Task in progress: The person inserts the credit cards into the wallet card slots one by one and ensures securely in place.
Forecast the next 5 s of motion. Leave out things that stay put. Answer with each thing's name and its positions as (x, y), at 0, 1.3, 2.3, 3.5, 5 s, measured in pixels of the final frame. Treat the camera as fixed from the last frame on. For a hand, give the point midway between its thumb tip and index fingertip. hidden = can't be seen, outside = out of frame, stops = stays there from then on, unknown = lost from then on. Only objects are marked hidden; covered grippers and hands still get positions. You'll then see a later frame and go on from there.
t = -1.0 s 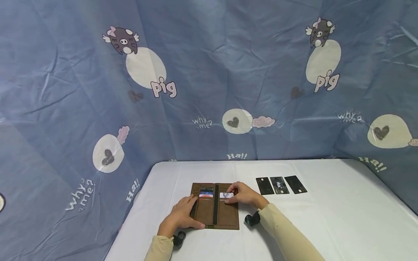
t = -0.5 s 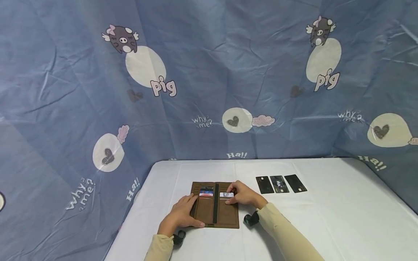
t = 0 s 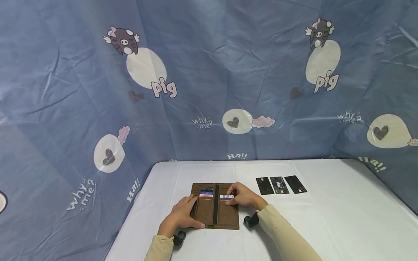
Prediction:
right hand: (223, 200) (222, 199) (236, 190) (262, 182) (289, 175)

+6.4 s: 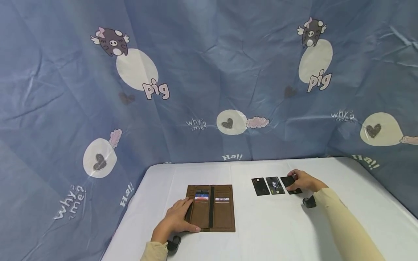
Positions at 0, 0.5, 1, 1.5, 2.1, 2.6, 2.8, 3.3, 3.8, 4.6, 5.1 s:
plain black credit card: (291, 185) (291, 186) (291, 185) (290, 188) (291, 190) (291, 190) (291, 189) (291, 187) (291, 184) (286, 177) (275, 176)
right hand: (284, 183) (285, 182) (284, 184) (283, 187) (284, 188) (285, 187) (285, 187) (284, 184) (285, 181) (282, 174) (270, 172)

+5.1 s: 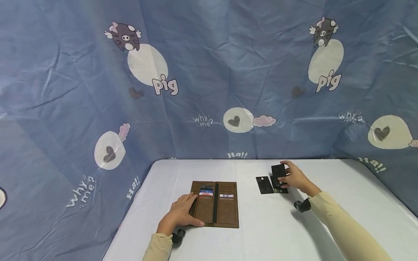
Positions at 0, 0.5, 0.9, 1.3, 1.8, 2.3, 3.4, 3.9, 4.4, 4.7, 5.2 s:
plain black credit card: (280, 175) (269, 172) (262, 172) (250, 170) (243, 173) (237, 175) (226, 182) (226, 185) stops
right hand: (275, 171) (264, 168) (259, 166) (247, 165) (240, 167) (234, 171) (223, 178) (222, 180) (224, 181) stops

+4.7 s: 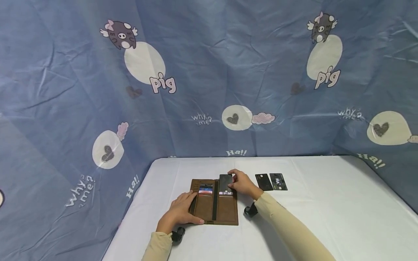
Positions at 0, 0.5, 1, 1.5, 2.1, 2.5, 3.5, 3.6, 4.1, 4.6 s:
right hand: (224, 179) (224, 182) (224, 183) (225, 185) (225, 186) (225, 187) (224, 189) stops

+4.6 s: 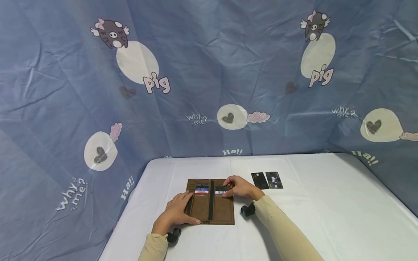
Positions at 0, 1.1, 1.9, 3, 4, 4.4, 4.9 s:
right hand: (219, 192) (219, 194) (217, 194) (223, 192) (252, 179) (260, 176) (268, 178)

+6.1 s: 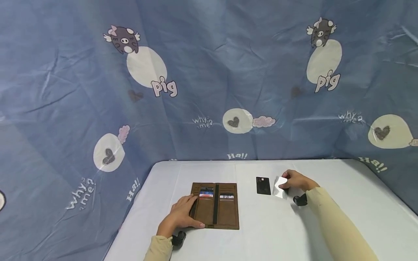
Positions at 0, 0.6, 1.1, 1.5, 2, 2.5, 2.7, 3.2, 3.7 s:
black credit card with silver pattern: (281, 187) (289, 189) (289, 182) (289, 181) (283, 172) (265, 168) (260, 170) (247, 171) (239, 175)
right hand: (278, 184) (282, 180) (285, 174) (283, 178) (280, 166) (262, 162) (256, 164) (244, 166) (236, 170)

